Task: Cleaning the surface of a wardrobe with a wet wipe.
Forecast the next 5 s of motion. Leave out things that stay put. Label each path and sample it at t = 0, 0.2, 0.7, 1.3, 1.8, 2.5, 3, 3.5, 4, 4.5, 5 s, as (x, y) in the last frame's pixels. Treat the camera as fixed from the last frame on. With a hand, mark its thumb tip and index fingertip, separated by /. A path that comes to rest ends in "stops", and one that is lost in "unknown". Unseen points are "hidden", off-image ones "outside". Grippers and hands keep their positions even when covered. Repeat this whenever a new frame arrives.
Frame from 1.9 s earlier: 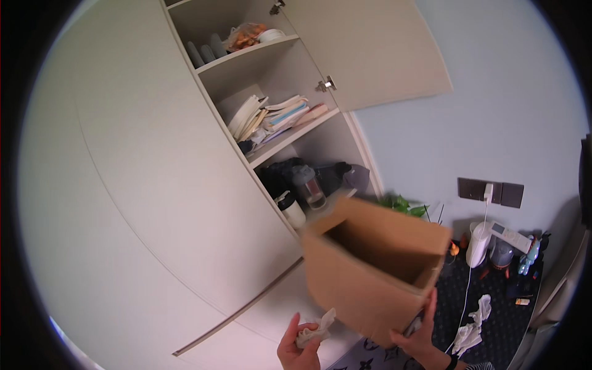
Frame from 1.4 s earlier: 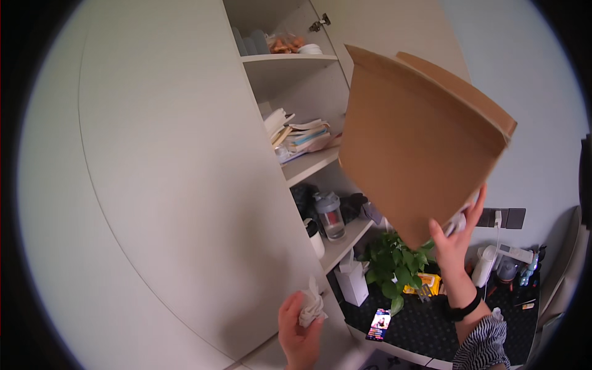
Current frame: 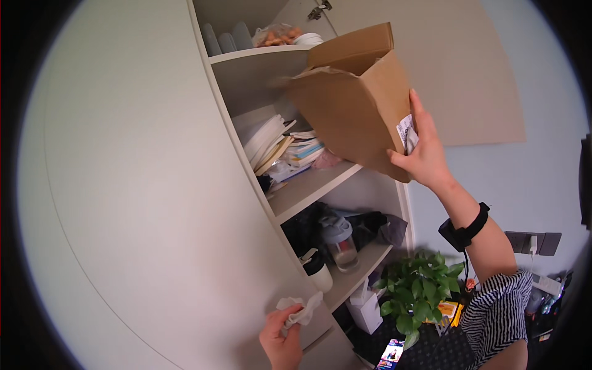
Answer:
brown cardboard box: (356, 106) (346, 107) (332, 90) (336, 95) (295, 121) (290, 121) (290, 121) (290, 121) (290, 121) (290, 121) hidden
beige hinged cabinet door: (439, 60) (439, 60) (439, 60) (439, 60) (439, 60) (439, 60) (436, 86) (442, 106) (409, 104) (315, 148) (298, 137)
white wet wipe: (300, 310) (299, 308) (293, 304) (293, 304) (294, 303) (294, 304) (291, 303) (289, 307) (281, 324) (269, 358) (271, 350)
white wet wipe: (411, 141) (404, 137) (382, 88) (376, 102) (311, 154) (376, 165) (454, 169) (449, 183) (414, 211) (347, 240) (297, 235)
left hand: (296, 321)/(296, 306) (295, 319)/(295, 304) (289, 313)/(288, 300) (290, 312)/(289, 300) (291, 313)/(291, 301) (286, 314)/(289, 302) (284, 313)/(283, 302) (283, 315)/(279, 304) (276, 331)/(274, 321) (263, 365)/(260, 354) (268, 358)/(264, 347)
right hand: (394, 150)/(416, 90) (385, 148)/(404, 86) (357, 96)/(386, 64) (355, 107)/(376, 72) (304, 163)/(310, 131) (367, 169)/(370, 150) (456, 144)/(460, 140) (449, 155)/(449, 151) (403, 191)/(401, 193) (345, 244)/(347, 190) (305, 238)/(301, 196)

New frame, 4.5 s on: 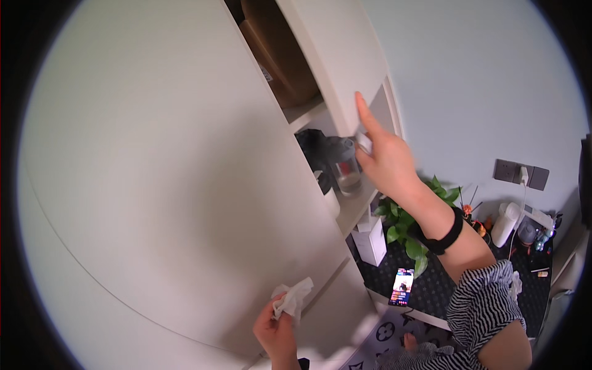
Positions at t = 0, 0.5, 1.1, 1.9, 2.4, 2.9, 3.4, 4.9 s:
beige hinged cabinet door: (338, 46) (316, 46) (320, 94) stops
white wet wipe: (292, 298) (295, 285) (324, 265) (335, 263) (342, 260) (342, 260) (342, 261) (277, 235)
white wet wipe: (364, 142) (308, 150) (351, 246) (339, 228) (359, 207) (364, 189) (365, 196) (300, 217)
left hand: (287, 307)/(282, 295) (293, 296)/(287, 282) (321, 281)/(322, 259) (328, 275)/(335, 261) (333, 274)/(339, 259) (334, 273)/(339, 259) (336, 275)/(340, 261) (307, 242)/(289, 234)
right hand: (361, 149)/(362, 93) (315, 154)/(311, 109) (348, 243)/(336, 231) (353, 236)/(349, 229) (374, 215)/(365, 205) (378, 197)/(370, 189) (377, 206)/(372, 195) (315, 241)/(305, 209)

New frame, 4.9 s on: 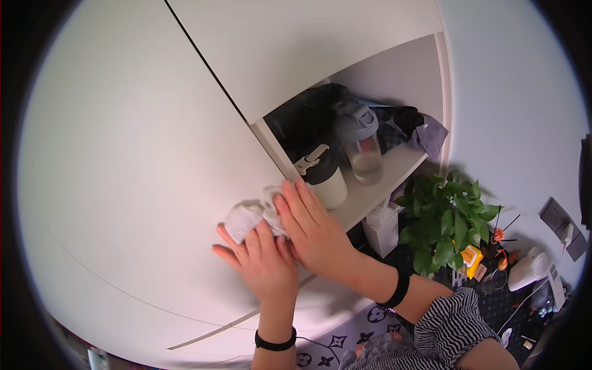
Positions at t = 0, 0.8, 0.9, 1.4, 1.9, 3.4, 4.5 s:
white wet wipe: (243, 220) (261, 262) (275, 272) (238, 269) (249, 259) (186, 301) (196, 306)
white wet wipe: (273, 205) (294, 247) (307, 256) (273, 248) (281, 240) (205, 287) (221, 295)
left hand: (279, 235)/(259, 221) (283, 274)/(276, 268) (292, 283)/(285, 278) (272, 279)/(260, 271) (279, 270)/(267, 261) (210, 303)/(193, 293) (225, 305)/(206, 294)
right hand: (287, 237)/(279, 198) (290, 273)/(280, 248) (299, 282)/(290, 259) (274, 280)/(260, 258) (284, 271)/(270, 245) (214, 309)/(193, 293) (223, 314)/(207, 297)

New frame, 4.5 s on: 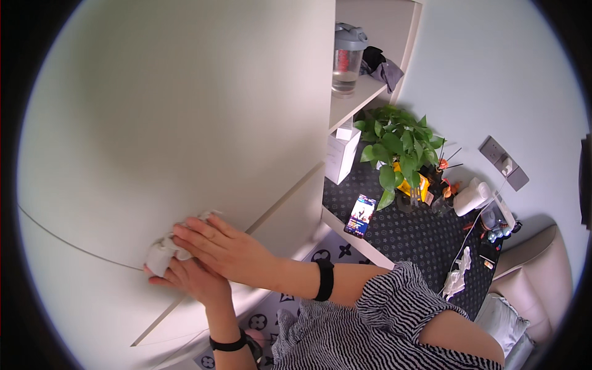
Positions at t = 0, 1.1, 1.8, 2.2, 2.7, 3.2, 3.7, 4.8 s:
white wet wipe: (161, 255) (183, 118) outside hidden hidden hidden hidden hidden
white wet wipe: (197, 225) (247, 92) outside outside hidden hidden hidden hidden
left hand: (200, 243)/(172, 232) (232, 138)/(204, 119) (276, 21)/outside unknown
right hand: (203, 255)/(180, 232) (241, 148)/(231, 112) (284, 48)/outside unknown

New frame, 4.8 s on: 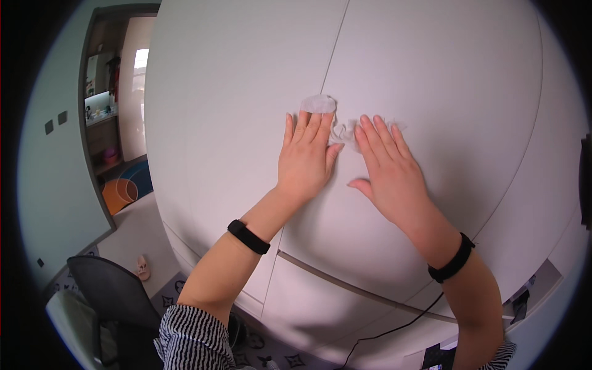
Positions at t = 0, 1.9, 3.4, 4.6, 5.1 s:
white wet wipe: (320, 107) (274, 239) (406, 169) (414, 200) (404, 216)
white wet wipe: (368, 132) (297, 243) (426, 193) (432, 218) (439, 228)
left hand: (340, 152)/(331, 117) (291, 259)/(283, 241) (401, 207)/(410, 179) (403, 224)/(415, 211) (406, 223)/(406, 220)
right hand: (353, 190)/(359, 137) (302, 269)/(290, 241) (397, 232)/(415, 196) (415, 239)/(425, 218) (436, 244)/(438, 233)

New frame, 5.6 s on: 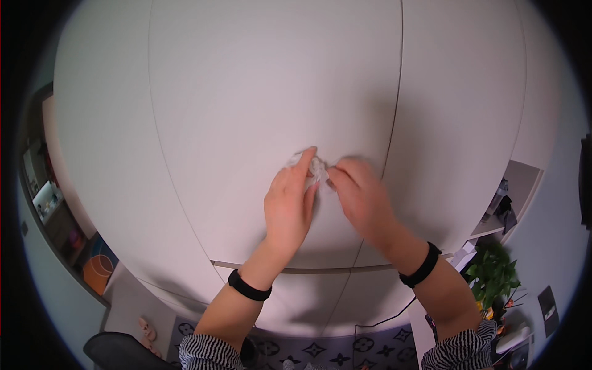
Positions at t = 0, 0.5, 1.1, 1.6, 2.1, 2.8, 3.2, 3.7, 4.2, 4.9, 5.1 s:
white wet wipe: (306, 166) (319, 169) (306, 217) (298, 232) (286, 272) (231, 265) (226, 264) (282, 268) (267, 267) (248, 265) (224, 261)
white wet wipe: (328, 176) (338, 175) (326, 224) (311, 246) (323, 274) (262, 271) (239, 266) (294, 270) (283, 270) (269, 269) (246, 266)
left hand: (314, 183)/(318, 166) (319, 186)/(324, 180) (308, 234)/(317, 227) (298, 243)/(305, 239) (288, 277)/(294, 272) (233, 276)/(235, 264) (234, 273)/(233, 261) (288, 278)/(287, 265) (337, 280)/(334, 263) (263, 274)/(256, 262) (244, 271)/(236, 259)
right hand: (339, 183)/(333, 173) (348, 175)/(342, 172) (338, 232)/(337, 228) (320, 249)/(320, 244) (336, 283)/(329, 275) (276, 283)/(267, 265) (252, 279)/(244, 262) (301, 286)/(295, 268) (340, 286)/(339, 268) (277, 276)/(272, 260) (255, 275)/(249, 258)

